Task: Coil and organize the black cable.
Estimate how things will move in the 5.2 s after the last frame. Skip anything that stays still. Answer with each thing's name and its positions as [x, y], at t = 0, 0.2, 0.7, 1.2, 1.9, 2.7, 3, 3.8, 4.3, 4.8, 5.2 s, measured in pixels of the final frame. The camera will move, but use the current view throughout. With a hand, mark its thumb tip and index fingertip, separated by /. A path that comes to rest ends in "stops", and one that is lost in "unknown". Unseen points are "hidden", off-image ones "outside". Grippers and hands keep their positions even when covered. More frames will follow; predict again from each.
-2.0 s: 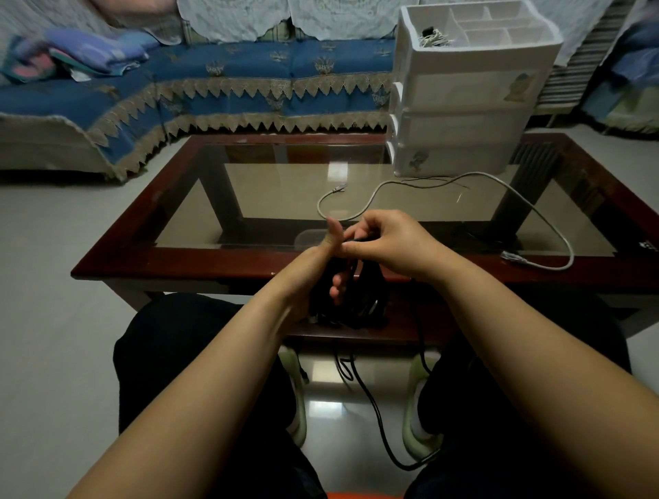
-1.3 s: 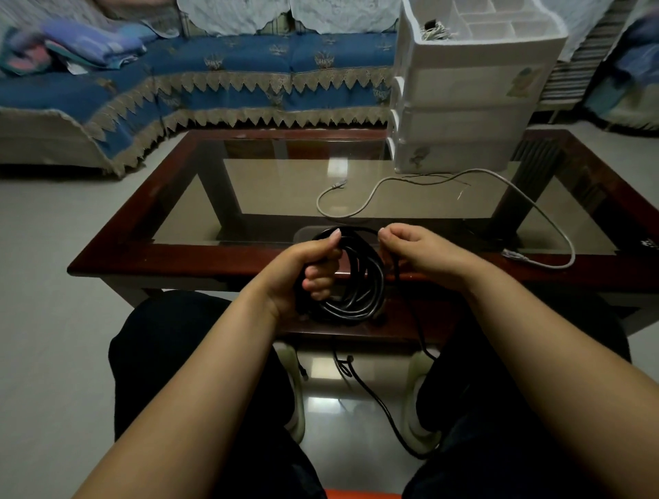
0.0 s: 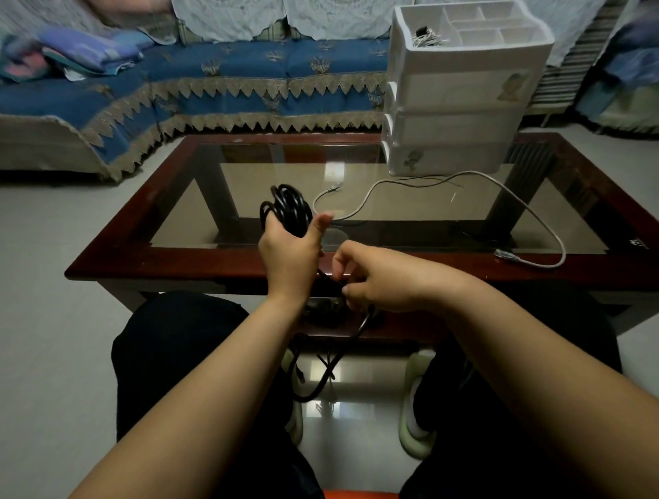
black network cable: [295, 231] [317, 228] [344, 273] [303, 253] [333, 295] [336, 276] [341, 265] [285, 232] [335, 290] [358, 291] [364, 282]
left hand: [331, 209]/[306, 220] [354, 226]/[320, 227] [379, 289]/[371, 268] [313, 263]/[304, 261] [345, 257]/[327, 273] [320, 213]/[327, 260] [310, 202]/[327, 250] [257, 186]/[273, 212] [337, 216]/[344, 281] [377, 276]/[358, 281] [360, 246]/[366, 267]
right hand: [341, 289]/[332, 275] [343, 301]/[340, 278] [364, 276]/[367, 254] [383, 250]/[376, 226] [370, 211]/[378, 208] [370, 231]/[374, 238] [369, 221]/[369, 233] [338, 276]/[342, 270] [324, 269]/[343, 252] [357, 228]/[363, 233] [365, 218]/[371, 229]

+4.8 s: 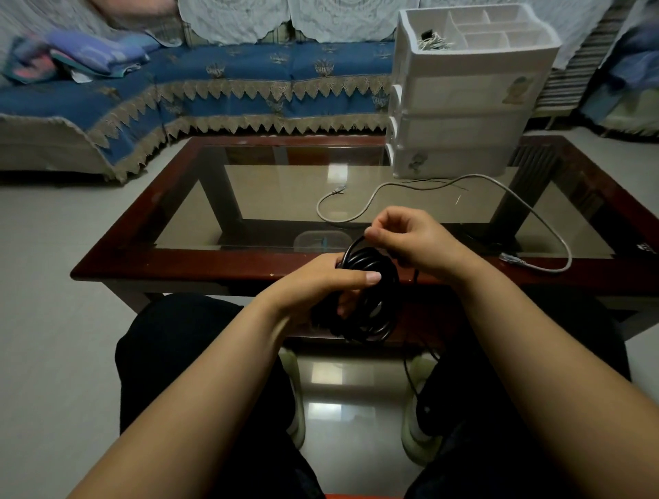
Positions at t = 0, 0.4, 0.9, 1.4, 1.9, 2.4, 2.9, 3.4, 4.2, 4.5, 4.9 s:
black network cable: [362, 294] [370, 285] [370, 284] [327, 238] [291, 238] [328, 255] [365, 306] [355, 280] [315, 233] [310, 252] [315, 253]
left hand: [382, 280]/[363, 284] [366, 250]/[371, 271] [375, 268]/[371, 267] [302, 204]/[303, 225] [260, 200]/[271, 215] [346, 216]/[339, 242] [345, 225]/[371, 281] [355, 263]/[340, 271] [306, 214]/[307, 222] [289, 210]/[301, 233] [287, 202]/[309, 227]
right hand: [362, 231]/[368, 237] [371, 221]/[376, 233] [370, 226]/[381, 236] [369, 251]/[373, 271] [350, 280]/[351, 274] [323, 286]/[330, 273] [328, 236]/[352, 232] [361, 211]/[378, 236] [359, 258]/[353, 263] [345, 279]/[330, 270] [322, 275]/[337, 271]

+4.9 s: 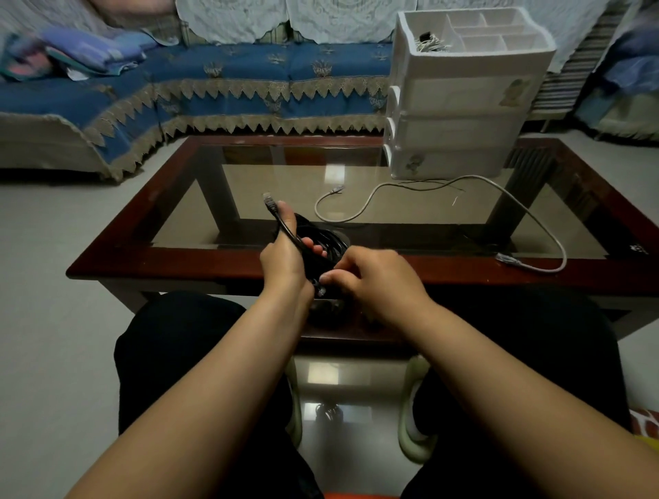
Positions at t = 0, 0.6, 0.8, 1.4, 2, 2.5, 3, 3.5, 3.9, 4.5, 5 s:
black network cable: [314, 252] [327, 247] [345, 242] [353, 233] [373, 216] [375, 214] [372, 204] [362, 191] [368, 197] [366, 201] [371, 206]
thin black twist tie: [428, 182] [428, 182] [428, 182] [428, 182] [428, 182] [428, 182] [428, 182] [428, 182] [417, 186] [401, 161] [379, 126]
left hand: [286, 200]/[307, 226] [333, 205]/[333, 229] [346, 214]/[346, 223] [362, 210]/[369, 204] [374, 187]/[372, 185] [379, 194]/[377, 201] [359, 202]/[359, 202] [353, 185]/[354, 184] [359, 189]/[359, 189] [357, 193]/[356, 192] [378, 178]/[369, 196]
right hand: [321, 273]/[336, 270] [320, 281]/[343, 279] [338, 191]/[363, 213] [337, 174]/[349, 194] [351, 160]/[360, 176] [357, 163]/[368, 179] [384, 145]/[369, 170] [416, 182]/[411, 173] [406, 185]/[411, 178] [406, 154]/[410, 153] [379, 135]/[377, 135]

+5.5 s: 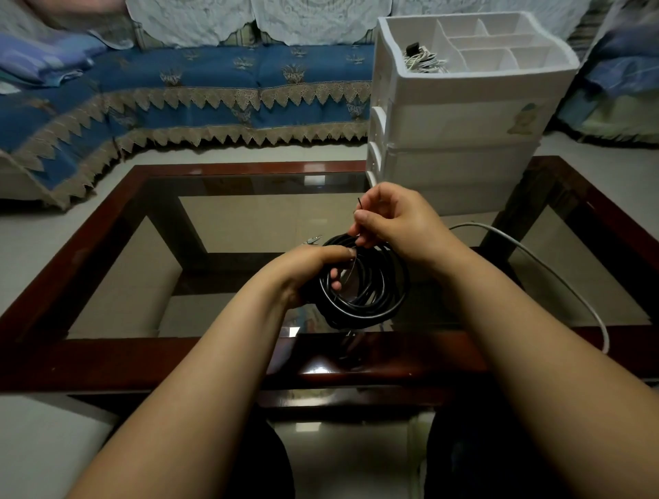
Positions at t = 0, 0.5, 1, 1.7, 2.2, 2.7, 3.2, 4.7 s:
black network cable: [360, 282] [369, 286] [369, 290] [368, 307] [368, 308] [359, 301] [352, 304] [358, 311]
thin black twist tie: [360, 214] [358, 234] [358, 244] [341, 252] [342, 248] [335, 269] [331, 249] hidden
left hand: [354, 255]/[355, 264] [362, 265]/[364, 264] [358, 267]/[364, 270] [357, 289]/[368, 294] [361, 285]/[371, 278] [342, 257]/[352, 266] [337, 252]/[349, 253] [336, 267]/[343, 256]
right hand: [358, 215]/[358, 212] [348, 224]/[348, 221] [350, 236]/[350, 232] [334, 256]/[338, 263] [332, 252]/[342, 252] [330, 267]/[345, 254] [328, 254]/[347, 251] [325, 280]/[341, 262]

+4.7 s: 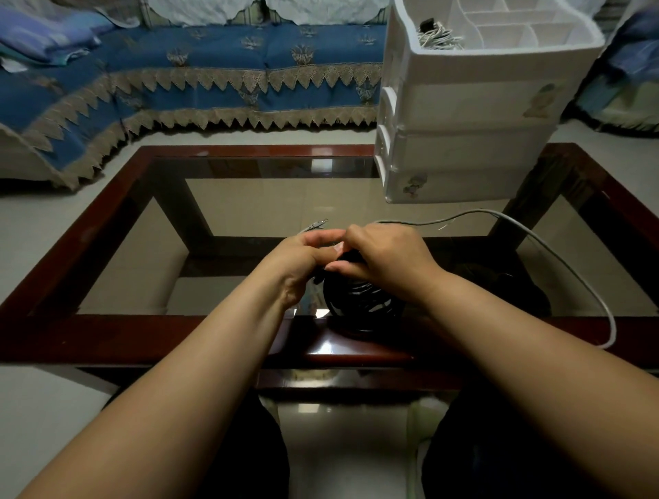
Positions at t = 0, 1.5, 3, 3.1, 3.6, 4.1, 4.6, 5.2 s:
black network cable: [362, 293] [398, 250] [373, 303] [371, 308] [366, 320] [370, 328] [373, 335] [367, 313]
left hand: [342, 250]/[349, 239] [369, 222]/[368, 203] [351, 245]/[353, 254] [349, 248]/[349, 260] [342, 272]/[334, 291] [345, 282]/[331, 314] [338, 282]/[324, 312] [336, 253]/[327, 277]
right hand: [329, 262]/[346, 244] [386, 195]/[357, 213] [327, 286]/[344, 238] [324, 298]/[343, 244] [321, 312]/[327, 243] [319, 330]/[320, 257] [319, 334]/[318, 266] [322, 292]/[344, 251]

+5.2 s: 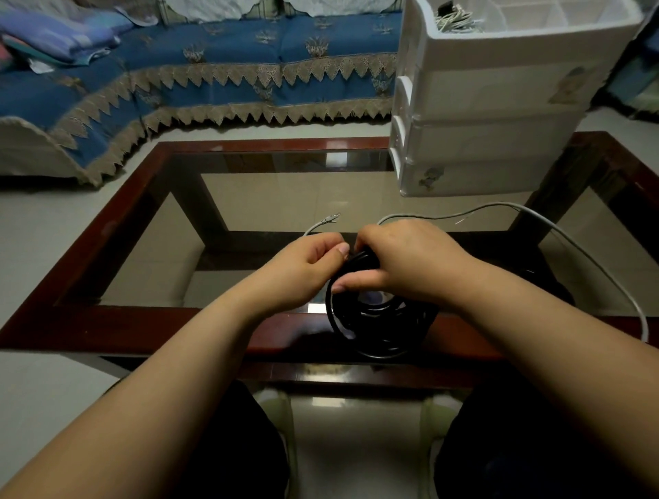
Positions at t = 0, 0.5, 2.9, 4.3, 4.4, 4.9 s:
black network cable: [379, 309] [387, 319] [377, 249] [366, 245] [377, 248] [431, 278]
left hand: [348, 247]/[339, 271] [358, 247]/[352, 273] [327, 204]/[331, 225] [332, 211]/[330, 224] [337, 217]/[333, 227] [390, 268]/[374, 266]
right hand: [333, 287]/[356, 245] [340, 287]/[348, 266] [404, 202]/[366, 224] [369, 220]/[371, 225] [387, 213]/[383, 225] [389, 249]/[377, 269]

